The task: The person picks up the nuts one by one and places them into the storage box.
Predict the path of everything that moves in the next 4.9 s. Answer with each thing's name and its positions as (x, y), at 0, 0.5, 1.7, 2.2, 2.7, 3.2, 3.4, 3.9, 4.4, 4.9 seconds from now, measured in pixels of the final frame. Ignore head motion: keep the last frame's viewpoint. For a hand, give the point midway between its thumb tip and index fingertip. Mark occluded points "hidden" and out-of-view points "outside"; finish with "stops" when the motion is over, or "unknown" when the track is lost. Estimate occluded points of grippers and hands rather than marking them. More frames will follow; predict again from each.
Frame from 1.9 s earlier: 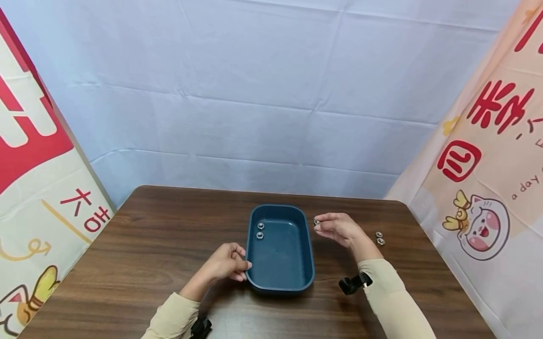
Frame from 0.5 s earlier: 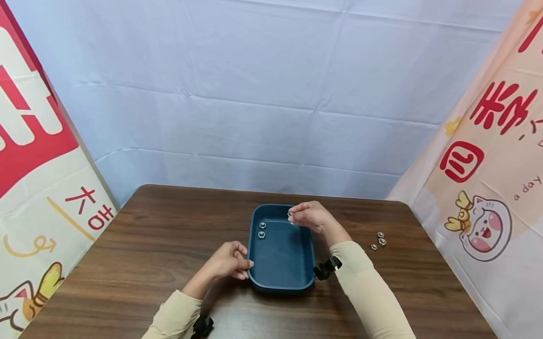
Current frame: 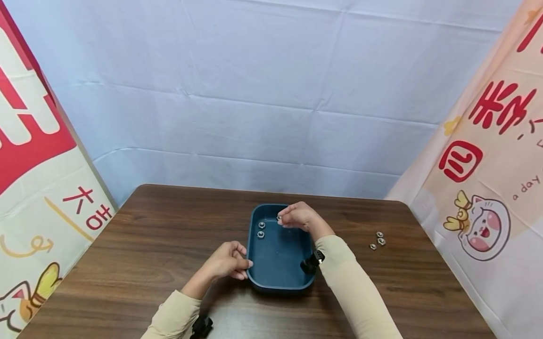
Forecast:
small silver hex nut: (279, 218) (275, 224) (266, 231) stops
right hand: (286, 219) (282, 224) (279, 228) (273, 232) (276, 235) (290, 234) (297, 235) (310, 239) (322, 245) (336, 248)

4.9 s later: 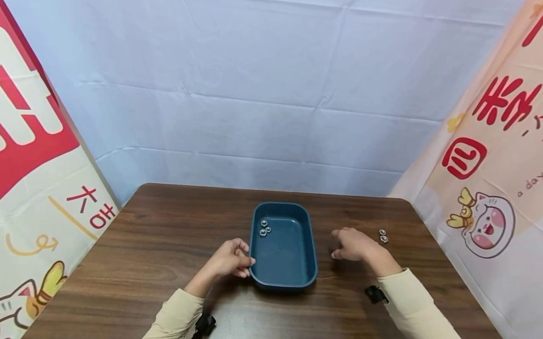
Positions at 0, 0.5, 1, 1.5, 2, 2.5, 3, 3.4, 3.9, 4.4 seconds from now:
right hand: (338, 246) (348, 249) (359, 249) (372, 244) (380, 242) (384, 245) (380, 245) (379, 246) (379, 245) (374, 242)

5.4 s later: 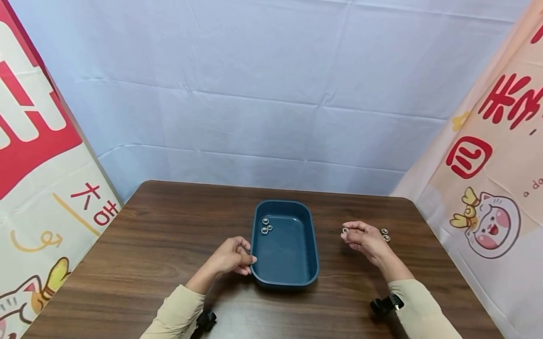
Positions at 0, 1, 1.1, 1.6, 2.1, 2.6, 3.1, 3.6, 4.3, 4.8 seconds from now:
small silver hex nut: (345, 231) (315, 226) (313, 224) (302, 222) (296, 218) (289, 213) (282, 215) (281, 220) (279, 225) (279, 224)
right hand: (349, 231) (320, 227) (318, 225) (309, 222) (302, 218) (295, 215) (289, 215) (288, 220) (291, 222) (283, 223)

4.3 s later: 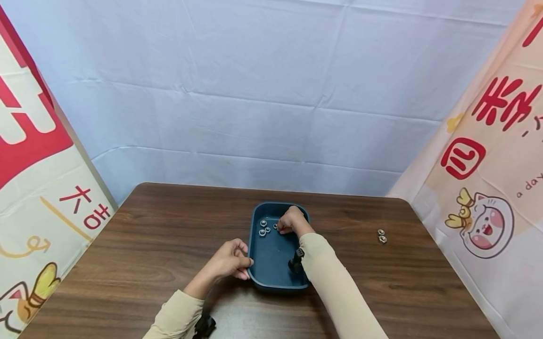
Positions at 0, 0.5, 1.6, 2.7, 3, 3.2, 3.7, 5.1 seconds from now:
right hand: (288, 224) (280, 225) (300, 235) (335, 246) (347, 250) (354, 251) (362, 252) (392, 239)

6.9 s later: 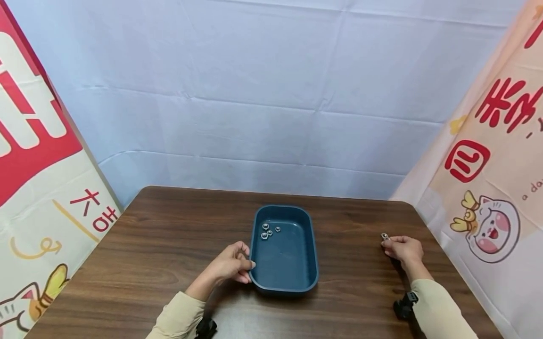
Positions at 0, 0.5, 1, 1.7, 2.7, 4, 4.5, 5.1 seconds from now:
large silver hex nut: (386, 238) (386, 232) (386, 232) (374, 229) (348, 231) (316, 233) (301, 228) (278, 230)
right hand: (390, 242) (392, 233) (390, 232) (378, 228) (352, 232) (321, 235) (306, 229) (285, 232)

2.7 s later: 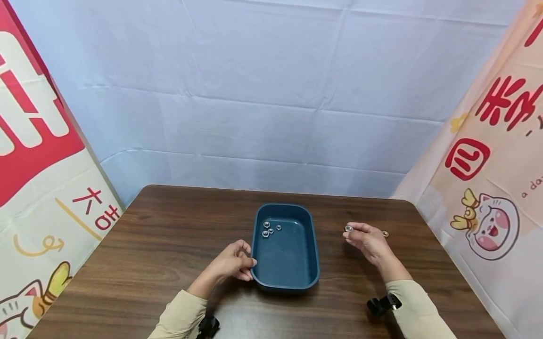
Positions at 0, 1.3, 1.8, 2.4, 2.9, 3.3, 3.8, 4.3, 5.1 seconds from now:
large silver hex nut: (349, 229) (317, 231) (302, 226) (280, 228) (271, 233) (265, 241) (263, 246) stops
right hand: (353, 230) (322, 233) (307, 228) (286, 231) (280, 234) (274, 242) (272, 247) (269, 246) (283, 250)

